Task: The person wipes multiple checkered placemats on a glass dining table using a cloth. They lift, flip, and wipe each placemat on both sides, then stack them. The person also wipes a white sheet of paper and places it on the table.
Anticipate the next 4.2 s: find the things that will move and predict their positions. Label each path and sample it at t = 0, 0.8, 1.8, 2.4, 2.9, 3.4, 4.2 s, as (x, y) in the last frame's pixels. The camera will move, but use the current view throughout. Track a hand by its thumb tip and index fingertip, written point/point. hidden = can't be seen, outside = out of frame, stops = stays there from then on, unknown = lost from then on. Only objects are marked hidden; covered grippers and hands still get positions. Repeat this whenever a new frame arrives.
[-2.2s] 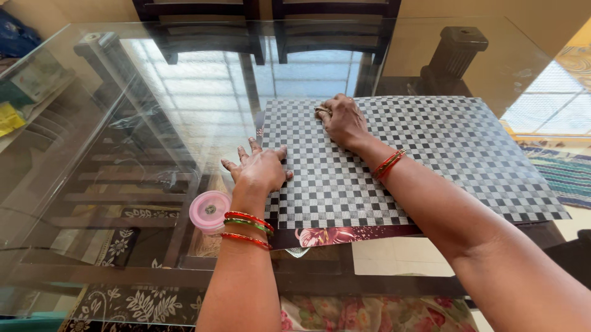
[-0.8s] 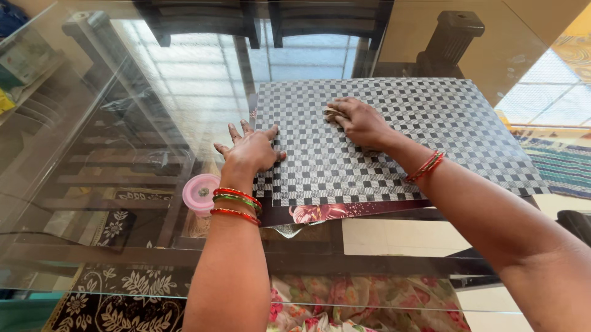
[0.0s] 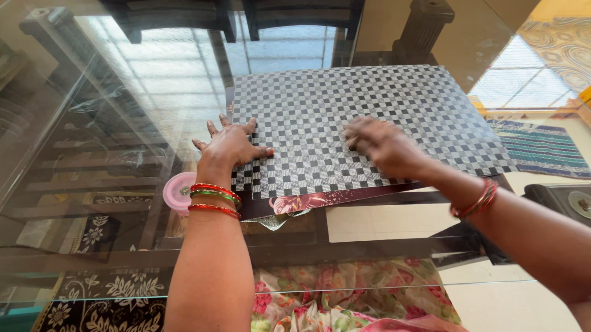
small beige wiping cloth: (353, 136) (325, 108) (333, 80) (368, 75) (376, 76) (352, 100) (396, 110)
left hand: (276, 155)/(255, 119) (319, 160)/(298, 121) (319, 161)/(299, 123) (319, 158)/(298, 119) (318, 159)/(297, 121) (318, 157)/(297, 119) (318, 152)/(296, 117)
right hand: (358, 145)/(347, 132) (326, 117)/(318, 105) (333, 89)/(326, 76) (362, 79)/(366, 66) (377, 84)/(370, 78) (346, 108)/(349, 93) (391, 121)/(391, 114)

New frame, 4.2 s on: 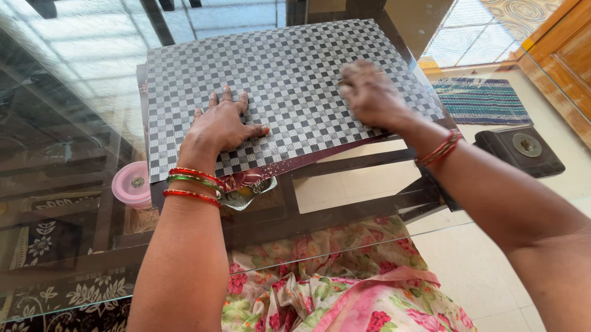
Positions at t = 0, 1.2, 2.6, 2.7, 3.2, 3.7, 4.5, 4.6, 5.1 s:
black and white checkered placemat: (284, 90) (284, 90) (284, 90) (284, 90) (284, 90) (284, 90) (307, 93) (306, 92) (307, 87)
small beige wiping cloth: (349, 77) (291, 104) (323, 40) (345, 30) (270, 72) (297, 66) (267, 89) (255, 97) (304, 60)
left hand: (271, 129)/(246, 93) (270, 132)/(246, 94) (274, 137)/(251, 96) (275, 137)/(251, 96) (278, 141)/(254, 98) (194, 98)/(166, 98) (199, 94)/(192, 86) (199, 90)/(195, 81) (204, 91)/(202, 82)
right hand: (344, 89)/(345, 82) (286, 124)/(285, 97) (316, 47)/(319, 36) (335, 38)/(342, 26) (271, 83)/(272, 69) (299, 82)/(292, 65) (268, 103)/(258, 82) (260, 107)/(248, 87) (306, 73)/(303, 44)

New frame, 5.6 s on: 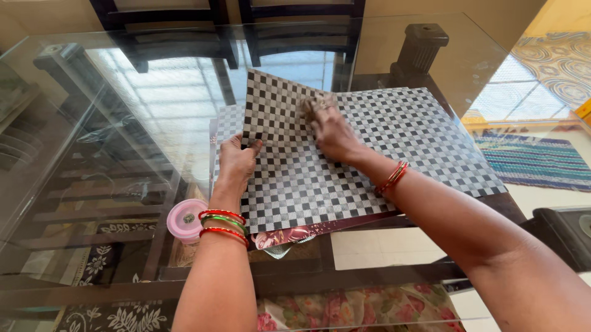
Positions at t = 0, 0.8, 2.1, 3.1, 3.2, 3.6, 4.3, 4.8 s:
black and white checkered placemat: (360, 152) (352, 147) (338, 153) (372, 151) (371, 150) (380, 142) (391, 142) (370, 168)
stack of checkered and maroon floral placemats: (295, 233) (295, 233) (295, 233) (295, 233) (295, 233) (309, 144) (224, 160) (120, 179)
small beige wiping cloth: (314, 108) (266, 130) (331, 184) (353, 175) (354, 170) hidden hidden (351, 201)
left hand: (263, 143)/(258, 133) (255, 142)/(245, 131) (230, 150)/(221, 144) (263, 123)/(292, 122) (261, 124)/(299, 120) (368, 216)/(345, 156) (312, 168)/(275, 159) (215, 155)/(182, 165)
right hand: (311, 123)/(301, 105) (288, 145)/(266, 122) (340, 217)/(324, 182) (351, 208)/(348, 169) (360, 191)/(357, 171) (380, 160)/(373, 147) (389, 164)/(384, 158) (361, 229)/(339, 205)

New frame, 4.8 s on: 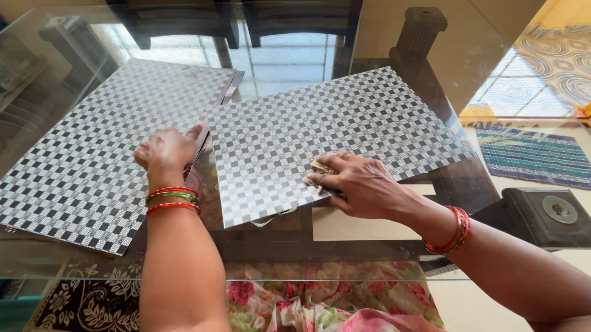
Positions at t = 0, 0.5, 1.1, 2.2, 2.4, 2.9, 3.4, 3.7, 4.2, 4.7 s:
small beige wiping cloth: (320, 172) (337, 150) (266, 130) (356, 79) (371, 79) (368, 80) (278, 117) (294, 127) (296, 119) (260, 137)
left hand: (203, 128)/(173, 136) (280, 168)/(255, 130) (266, 175)/(240, 130) (264, 177)/(237, 133) (262, 171)/(235, 150) (254, 173)/(228, 159) (254, 171)/(229, 156) (251, 171)/(227, 151) (239, 163)/(203, 118) (239, 166)/(211, 123)
right hand: (328, 198)/(309, 176) (346, 164)/(333, 154) (274, 138)/(262, 124) (353, 83)/(349, 89) (362, 85)/(360, 86) (368, 87)/(360, 82) (279, 128)/(277, 115) (303, 132)/(287, 120) (303, 131)/(301, 114) (270, 145)/(259, 131)

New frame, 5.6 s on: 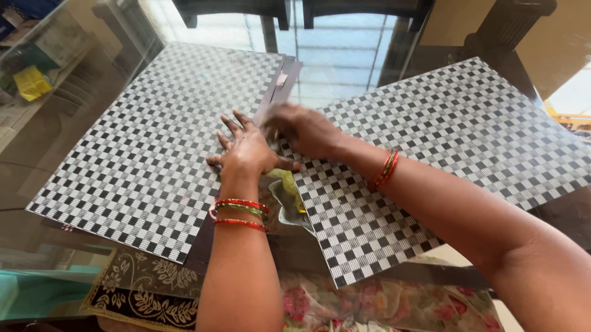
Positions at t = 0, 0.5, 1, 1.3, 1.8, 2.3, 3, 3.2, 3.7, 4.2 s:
small beige wiping cloth: (272, 122) (275, 115) (315, 108) (312, 166) (354, 177) (472, 129) (429, 117) (465, 99) (381, 121) (429, 98)
left hand: (303, 168)/(241, 116) (303, 171)/(251, 125) (302, 168)/(278, 127) (298, 150)/(285, 130) (309, 160)/(297, 119) (305, 156)/(305, 129) (339, 180)/(316, 135) (340, 178)/(316, 133) (341, 179)/(316, 132) (362, 171)/(335, 141)
right hand: (291, 130)/(269, 122) (290, 110)/(275, 107) (316, 122)/(301, 109) (321, 189)/(305, 174) (355, 204)/(341, 187) (460, 150)/(449, 141) (426, 134)/(418, 126) (460, 113)/(457, 99) (381, 140)/(374, 125) (428, 113)/(419, 100)

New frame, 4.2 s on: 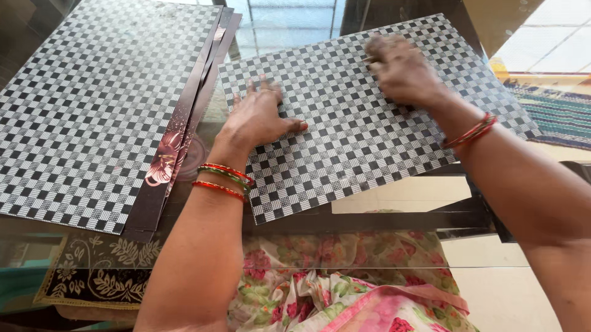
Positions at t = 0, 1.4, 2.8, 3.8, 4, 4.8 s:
small beige wiping cloth: (376, 50) (420, 32) (444, 80) (412, 38) (348, 40) (286, 83)
left hand: (308, 127)/(281, 99) (306, 130)/(290, 91) (311, 124)/(292, 88) (248, 126)/(233, 95) (250, 127)/(235, 95) (251, 132)/(233, 90)
right hand: (375, 66)/(367, 53) (408, 46)/(406, 31) (440, 90)/(436, 86) (410, 42)/(416, 32) (352, 50)/(346, 45) (282, 93)/(271, 77)

